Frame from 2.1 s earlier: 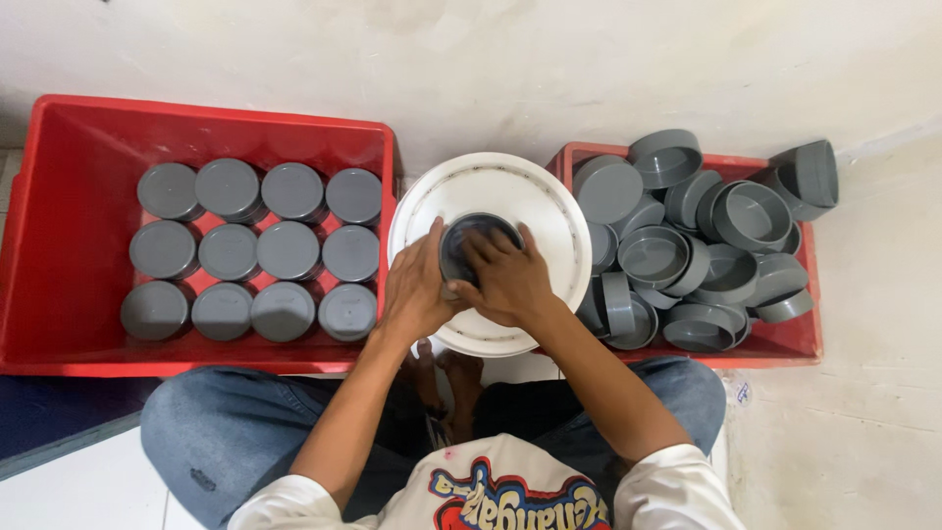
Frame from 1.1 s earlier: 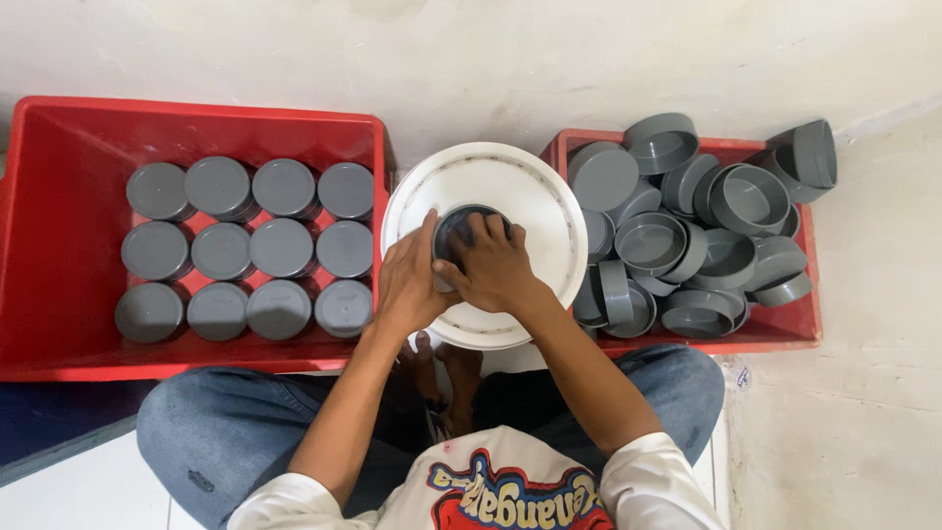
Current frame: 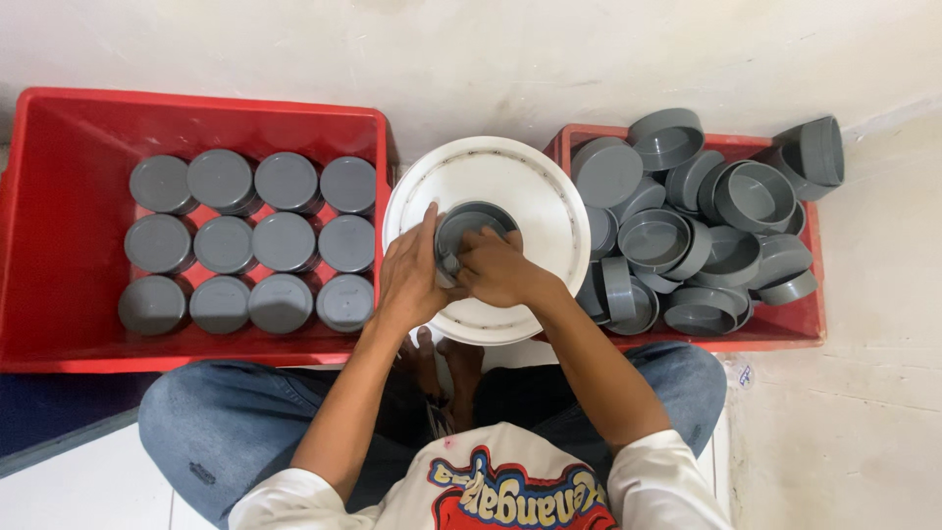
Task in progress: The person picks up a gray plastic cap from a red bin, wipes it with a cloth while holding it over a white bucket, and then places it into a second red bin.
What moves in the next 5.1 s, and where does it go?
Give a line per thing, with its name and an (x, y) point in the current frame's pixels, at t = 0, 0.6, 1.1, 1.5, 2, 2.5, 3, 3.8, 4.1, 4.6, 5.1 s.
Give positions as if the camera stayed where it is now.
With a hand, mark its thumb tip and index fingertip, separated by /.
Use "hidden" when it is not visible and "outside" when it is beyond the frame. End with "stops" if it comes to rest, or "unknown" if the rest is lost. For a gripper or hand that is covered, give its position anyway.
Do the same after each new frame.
dark patterned cloth: (455, 265) (446, 249) (458, 211) (465, 266) (472, 226) (482, 226) (455, 243) (547, 246) (566, 240) (505, 226) (492, 232)
left hand: (465, 297)/(433, 204) (447, 273)/(427, 205) (453, 283)/(422, 205) (451, 273)/(424, 203) (465, 283)/(432, 207) (470, 296)/(431, 203) (471, 296)/(432, 204) (477, 295)/(477, 261) (483, 274)/(483, 270) (464, 274)/(478, 270) (463, 277)/(478, 271)
right hand: (463, 277)/(473, 287) (437, 264)/(451, 291) (427, 230)/(475, 203) (441, 274)/(458, 289) (445, 268)/(451, 243) (484, 245)/(476, 226) (460, 246)/(442, 239) (588, 248)/(566, 221) (562, 243)/(590, 227) (494, 273)/(466, 244) (459, 296)/(454, 241)

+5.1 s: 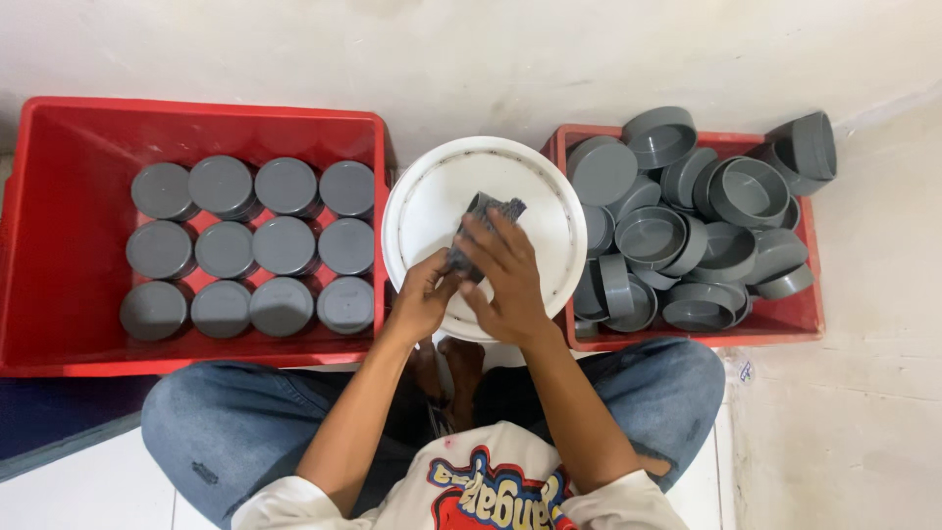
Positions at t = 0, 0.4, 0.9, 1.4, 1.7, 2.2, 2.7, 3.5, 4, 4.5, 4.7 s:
dark patterned cloth: (490, 225) (511, 220) (481, 287) (538, 242) (542, 245) (551, 211) (498, 225) (483, 229) (481, 216) (497, 207) (486, 238)
left hand: (462, 273)/(477, 267) (470, 278)/(483, 271) (475, 265)/(481, 260) (441, 250)/(453, 236) (457, 267)/(448, 236) (485, 298)/(449, 207) (490, 287)/(446, 203) (479, 282)/(440, 204) (471, 277)/(442, 203) (475, 274)/(439, 201) (485, 282)/(438, 202)
right hand: (458, 289)/(453, 235) (528, 212)/(501, 201) (495, 262)/(484, 251) (545, 252)/(549, 251) (553, 252)/(558, 237) (566, 245)/(577, 206) (478, 276)/(472, 237) (451, 308)/(457, 246) (446, 286)/(455, 232) (449, 271)/(467, 214) (453, 311)/(458, 255)

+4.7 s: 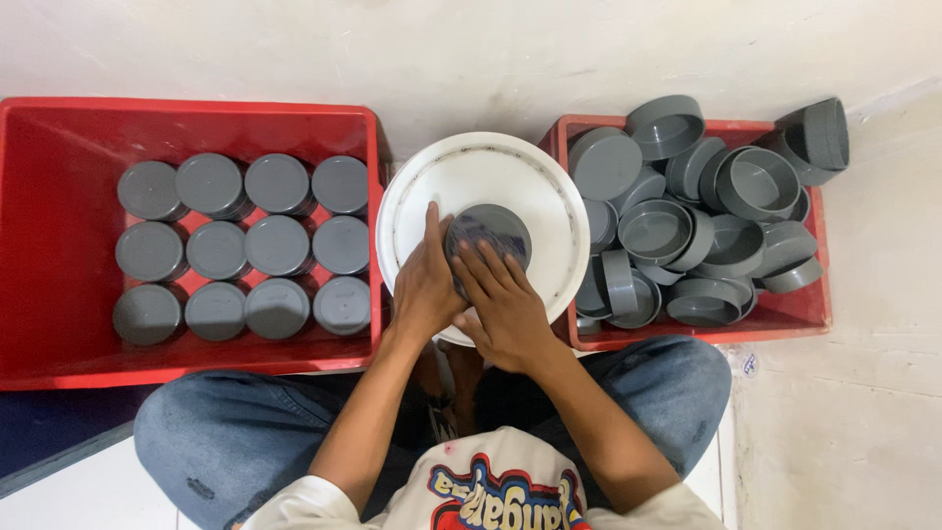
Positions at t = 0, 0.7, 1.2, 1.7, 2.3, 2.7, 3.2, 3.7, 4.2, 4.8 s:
gray plastic cap: (489, 246) (486, 245) (488, 245) (486, 248) (474, 244) (470, 237) (478, 232) (472, 230) (466, 229) (252, 179)
dark patterned cloth: (481, 246) (505, 243) (482, 221) (534, 226) (544, 210) stops
left hand: (482, 286)/(430, 204) (480, 282)/(432, 204) (467, 279)/(431, 205) (500, 295)/(438, 215) (456, 296)/(437, 233) (494, 309)/(483, 287) (465, 273)/(449, 200) (464, 282)/(429, 222) (461, 279)/(428, 212) (263, 249)/(182, 168)
right hand: (449, 319)/(453, 259) (461, 306)/(475, 251) (441, 289)/(450, 230) (521, 255)/(529, 217) (508, 267)/(511, 249) (485, 218)/(471, 201) (499, 264)/(511, 226) (511, 249)/(512, 223) (480, 276)/(497, 218) (290, 230)/(271, 163)

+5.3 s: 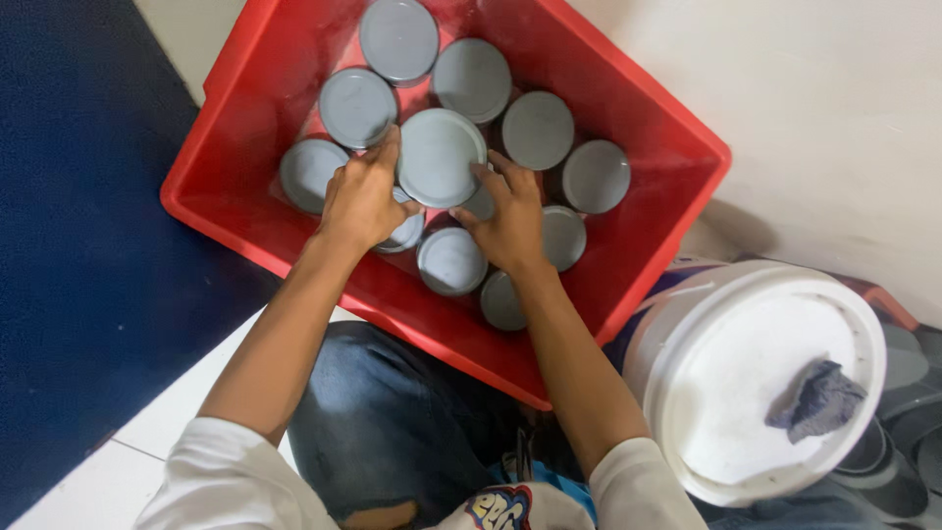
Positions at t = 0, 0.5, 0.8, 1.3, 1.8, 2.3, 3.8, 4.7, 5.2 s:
gray plastic cap: (440, 158) (424, 147) (426, 147) (430, 150) stops
gray plastic cap: hidden hidden hidden hidden hidden hidden (769, 455) (831, 480) (859, 469)
left hand: (415, 214)/(393, 131) (402, 191)/(378, 125) (407, 190)/(385, 130) (410, 192)/(389, 133) (403, 202)/(377, 124) (520, 307)/(516, 208) (808, 521)/(873, 472) outside/(930, 499) outside/(908, 477)
right hand: (454, 210)/(474, 164) (439, 195)/(449, 152) (441, 193)/(452, 152) (453, 197)/(461, 159) (482, 221)/(496, 183) (542, 278)/(571, 236) (825, 483)/(815, 471) outside/(898, 528) outside

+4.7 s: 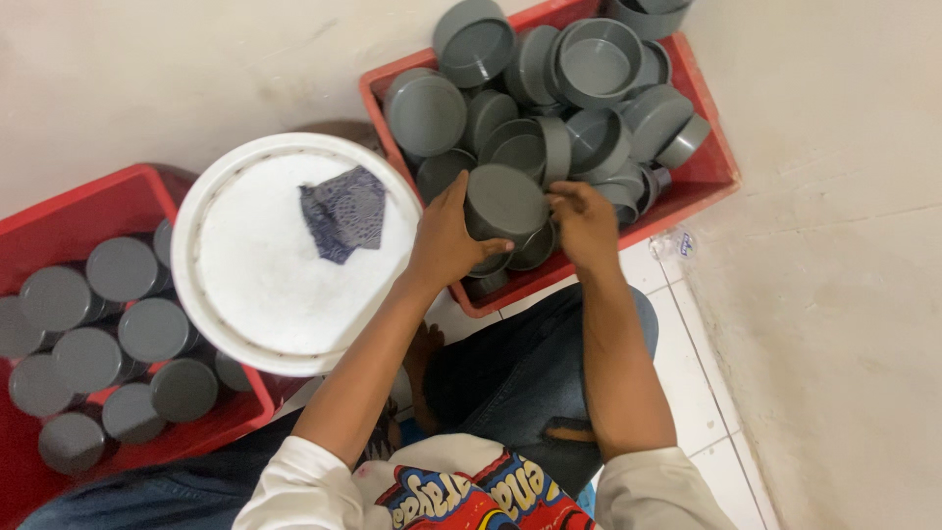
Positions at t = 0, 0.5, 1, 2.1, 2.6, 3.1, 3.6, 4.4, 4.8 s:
dark patterned cloth: (343, 212) (343, 212) (343, 212) (299, 278) (320, 256) (286, 241) (313, 289) (284, 259) (318, 275)
gray plastic cap: (505, 208) (375, 227) (263, 279) (284, 266) (292, 264) (304, 262) (283, 267) (283, 266) (291, 261)
left hand: (515, 239)/(464, 169) (294, 240)/(318, 217) (216, 305)/(237, 310) (300, 316)/(202, 237) (299, 317)/(206, 243) (320, 320)/(206, 242) (305, 314)/(197, 245) stops
right hand: (556, 198)/(551, 184) (440, 229)/(432, 201) (321, 275)/(309, 257) (292, 353)/(306, 309) (290, 313)/(347, 275) (287, 266)/(280, 256) (270, 320)/(319, 316) (294, 274)/(281, 256) (335, 297)/(350, 286)

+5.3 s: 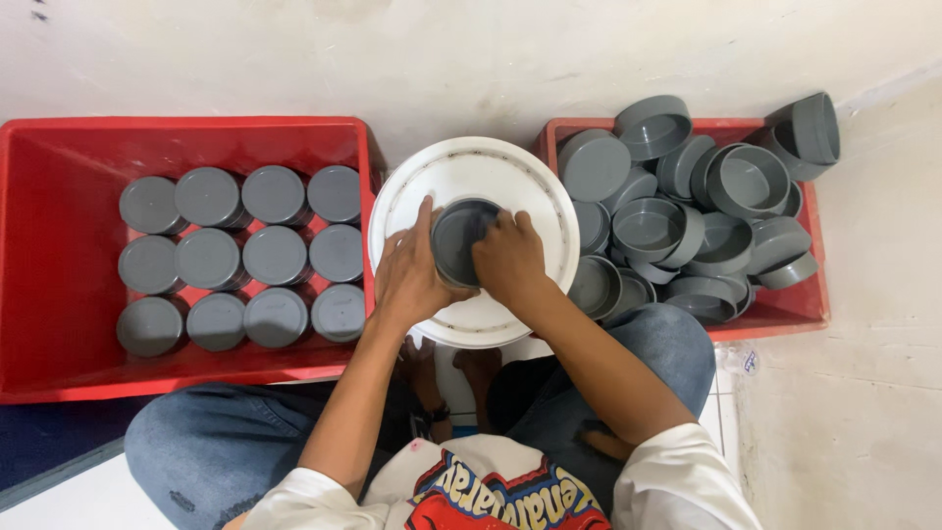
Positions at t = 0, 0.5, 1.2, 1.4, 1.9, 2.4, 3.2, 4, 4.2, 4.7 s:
dark patterned cloth: (483, 228) (463, 231) (453, 239) (481, 205) (471, 220) (516, 226) (490, 275) (488, 229) (492, 231) (476, 195)
gray plastic cap: (473, 241) (471, 242) (472, 218) (478, 227) (469, 238) (480, 230) (478, 212) (462, 234) stops
left hand: (475, 293)/(427, 197) (473, 295)/(429, 198) (457, 239)/(474, 239) (455, 256)/(470, 258) (452, 251)/(471, 259) (451, 245)/(467, 254) (458, 243)/(473, 230) (438, 278)/(419, 243) (462, 291)/(418, 237) (474, 274)/(417, 202)
right hand: (492, 261)/(491, 258) (471, 256)/(478, 246) (470, 275)/(443, 249) (479, 235)/(479, 185) (476, 266)/(461, 211) (519, 230)/(504, 228) (496, 254)/(482, 252) (496, 268)/(480, 246) (494, 271)/(481, 250) (453, 265)/(466, 214)

